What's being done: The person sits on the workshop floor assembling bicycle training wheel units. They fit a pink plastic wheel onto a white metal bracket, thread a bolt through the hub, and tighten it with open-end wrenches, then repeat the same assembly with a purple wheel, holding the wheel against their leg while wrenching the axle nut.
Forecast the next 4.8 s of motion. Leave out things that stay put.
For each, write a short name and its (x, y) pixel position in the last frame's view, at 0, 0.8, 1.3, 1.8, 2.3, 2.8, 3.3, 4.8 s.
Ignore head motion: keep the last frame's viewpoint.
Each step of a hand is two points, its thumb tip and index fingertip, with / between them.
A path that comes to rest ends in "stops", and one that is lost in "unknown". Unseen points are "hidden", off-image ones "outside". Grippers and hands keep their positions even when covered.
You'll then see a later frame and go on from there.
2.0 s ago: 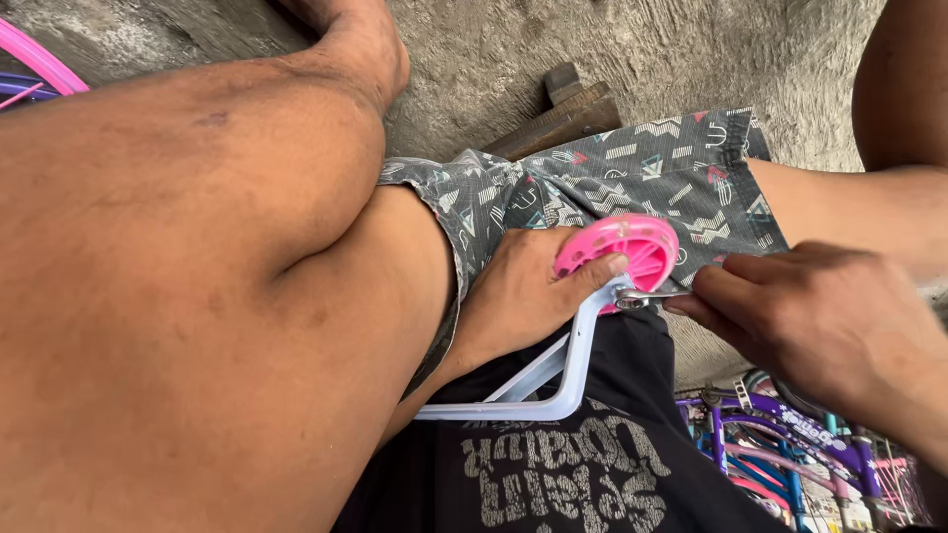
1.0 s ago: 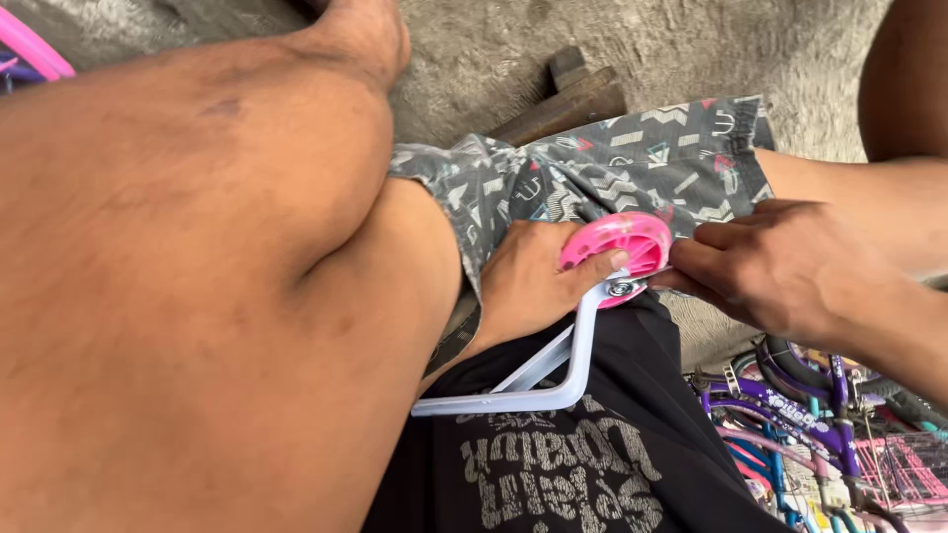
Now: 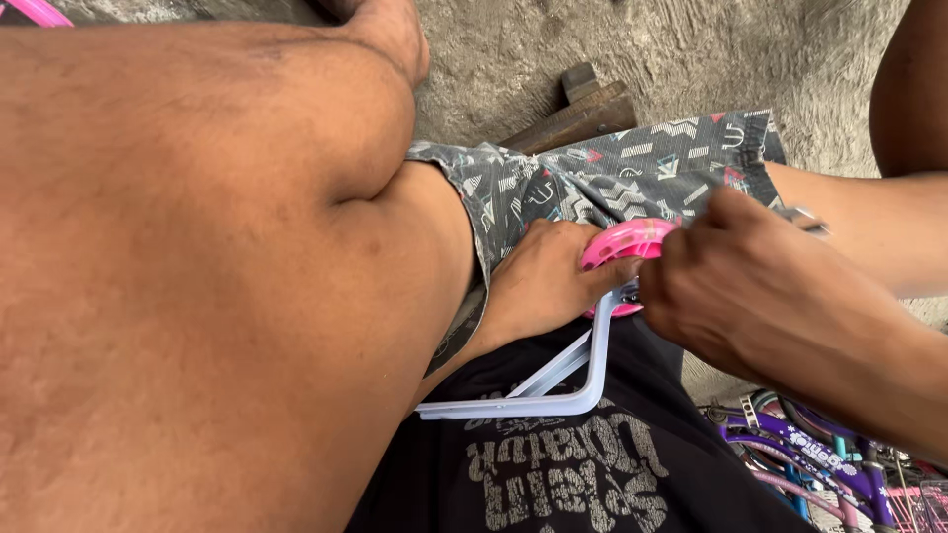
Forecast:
short silver combination wrench: (800, 219) (663, 293) (656, 281) (645, 284) (659, 303) (868, 199) (811, 183) (837, 190)
left hand: (638, 274)/(599, 273) (634, 262)/(601, 270) (640, 267)/(603, 268) (626, 255)/(603, 262) (629, 248)/(607, 261) (644, 264)/(606, 267) (640, 262)/(614, 260) (640, 257)/(603, 249)
right hand: (701, 299)/(719, 277) (668, 307)/(698, 307) (688, 296)/(717, 266) (672, 293)/(679, 275) (676, 313)/(710, 314) (707, 294)/(752, 280) (694, 284)/(685, 250) (673, 281)/(701, 249)

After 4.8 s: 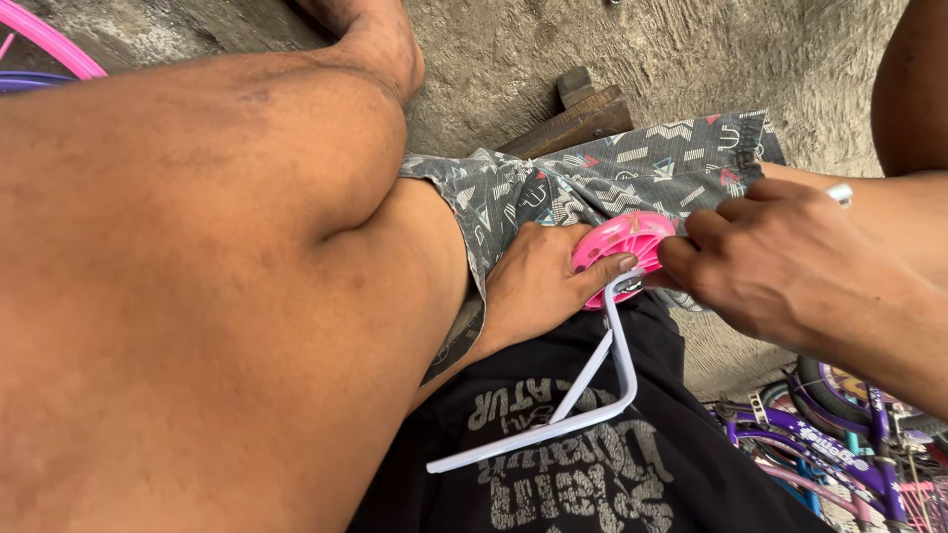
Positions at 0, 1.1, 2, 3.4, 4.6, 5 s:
short silver combination wrench: (837, 194) (815, 175) (649, 299) (649, 270) (650, 267) (647, 290)
left hand: (638, 263)/(602, 254) (640, 265)/(610, 257) (623, 254)/(610, 255) (622, 244)/(599, 257) (628, 242)/(597, 246) (628, 251)/(606, 250)
right hand: (672, 286)/(701, 253) (693, 258)/(702, 240) (661, 304)/(675, 305) (659, 273)/(695, 267) (667, 266)/(690, 244) (659, 299)/(680, 300)

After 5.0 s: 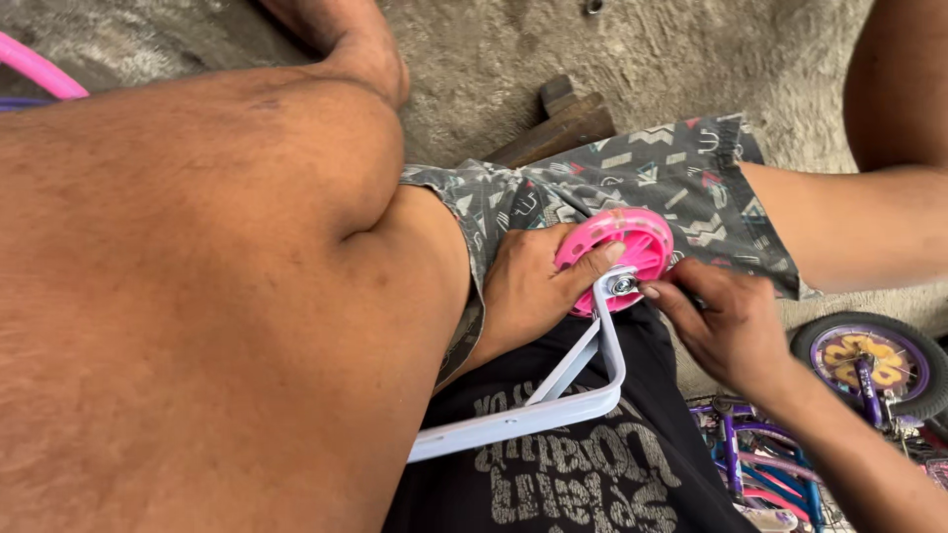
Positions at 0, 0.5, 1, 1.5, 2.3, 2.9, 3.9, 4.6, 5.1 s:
pink training wheel with white bracket: (607, 284) (607, 280) (602, 264) (615, 282) (604, 267) (594, 228) (711, 161) (906, 100) outside
short silver combination wrench: (637, 284) (640, 271) (630, 258) (657, 283) (632, 266) (750, 211) (804, 147) outside outside
dark steel combination wrench: hidden hidden hidden hidden hidden hidden (545, 245) (638, 272) (690, 341)
left hand: (618, 247)/(597, 247) (622, 251)/(594, 251) (609, 231)/(595, 242) (632, 257)/(602, 253) (603, 232)/(594, 233) (591, 207)/(577, 178) (648, 220)/(629, 142) (648, 243)/(591, 254) (563, 57)/(532, 66)
right hand: (649, 292)/(670, 293) (673, 284)/(698, 242) (636, 256)/(671, 247) (679, 297)/(723, 264) (637, 261)/(676, 255) (759, 274)/(713, 237) (763, 234)/(695, 205) (946, 217)/(862, 150) outside

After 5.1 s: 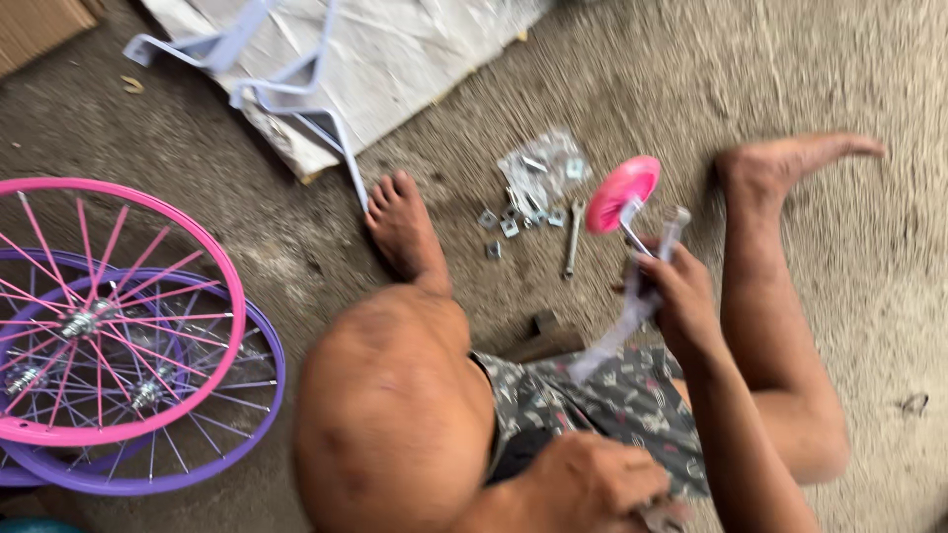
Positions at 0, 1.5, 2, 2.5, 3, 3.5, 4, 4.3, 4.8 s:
short silver combination wrench: (670, 237) (636, 230) (641, 231) (631, 221) (597, 217) (601, 239) (601, 239) (601, 239) hidden
dark steel combination wrench: (656, 515) hidden hidden hidden (338, 183) (387, 137) (415, 155) (414, 188) (447, 166)
small purple training wheel: hidden hidden hidden (257, 99) (385, 198) (431, 137) (459, 147) (455, 160) (490, 155)
steel axle bolt: hidden hidden hidden hidden hidden hidden hidden (577, 186) (508, 152)
right hand: (647, 262)/(637, 248) (636, 250)/(662, 221) (643, 247)/(664, 224) (626, 234)/(650, 210) (597, 227)/(611, 207) (527, 208)/(543, 193) (556, 206)/(565, 193) (579, 187)/(581, 182) (523, 157)/(516, 154)

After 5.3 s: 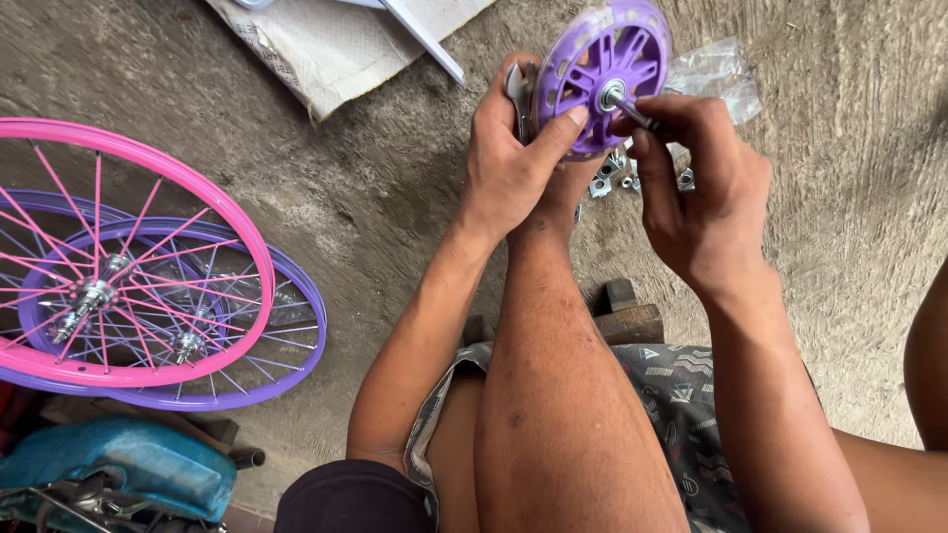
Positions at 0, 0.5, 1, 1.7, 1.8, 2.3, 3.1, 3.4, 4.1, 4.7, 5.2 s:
dark steel combination wrench: (520, 101) (532, 72) (542, 48) (423, 118) stops
small purple training wheel: (604, 84) (705, 78) (665, 124) (673, 115) (668, 113) (706, 103) (760, 90) (769, 90) (787, 93) (758, 108) (625, 152)
white metal bracket: (412, 25) (412, 25) (412, 25) (418, 51) (406, 51) (440, 90) (676, 185) (650, 179) (630, 176) (642, 187) (557, 210)
steel axle bolt: (631, 110) (650, 120) (665, 128) (675, 118) (671, 116) (708, 107) (753, 103) (759, 99) (762, 113) (723, 141) hidden
left hand: (585, 110)/(567, 93) (663, 192)/(660, 129) (628, 110)/(639, 62) (601, 78)/(616, 39) (585, 69)/(602, 22) (465, 117)/(423, 11) (652, 269)/(635, 181) (617, 243)/(605, 196) (615, 225)/(608, 186) (628, 226)/(619, 197) (634, 201)/(575, 60)
right hand: (637, 128)/(651, 113) (747, 86)/(740, 61) (706, 125)/(677, 105) (717, 109)/(685, 90) (710, 107)/(673, 90) (752, 102)/(715, 78) (796, 117)/(772, 111) (809, 115)/(779, 107) (809, 132)/(802, 91) (775, 141)/(783, 110) (614, 182)/(655, 137)

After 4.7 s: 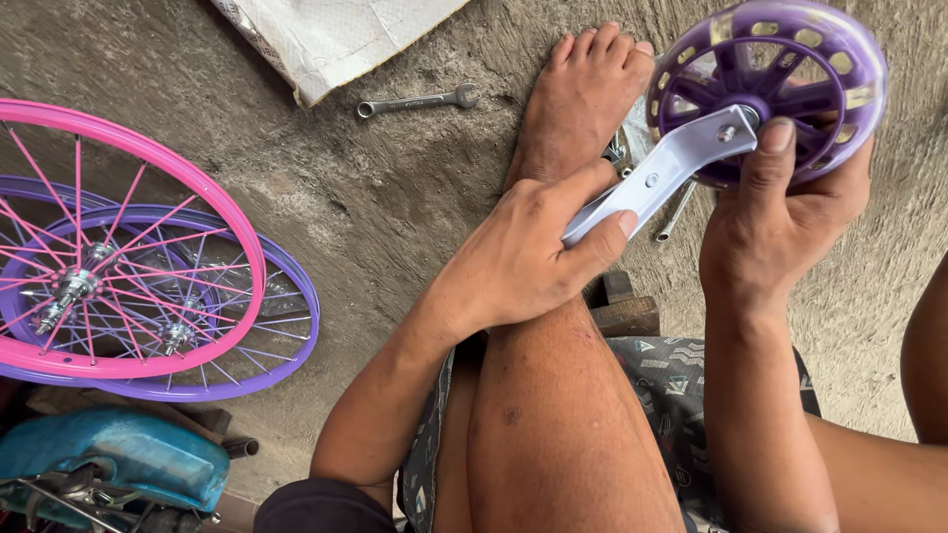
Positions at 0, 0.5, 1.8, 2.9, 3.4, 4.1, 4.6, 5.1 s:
small purple training wheel: (766, 98) (628, 142) (559, 100) (561, 140) stops
white metal bracket: (649, 181) (559, 204) (529, 224) (532, 267) stops
steel axle bolt: (729, 132) hidden hidden (577, 162) stops
left hand: (630, 219)/(619, 189) (636, 193)/(578, 45) (577, 118)/(574, 121) (575, 136)/(546, 155) (578, 144)/(547, 154) stops
right hand: (783, 133)/(792, 100) (615, 173)/(659, 126) (618, 183)/(622, 164) (599, 176)/(594, 159) (576, 192)/(588, 167) (589, 174)/(590, 158) (575, 182)/(589, 160) (581, 183)/(589, 159)

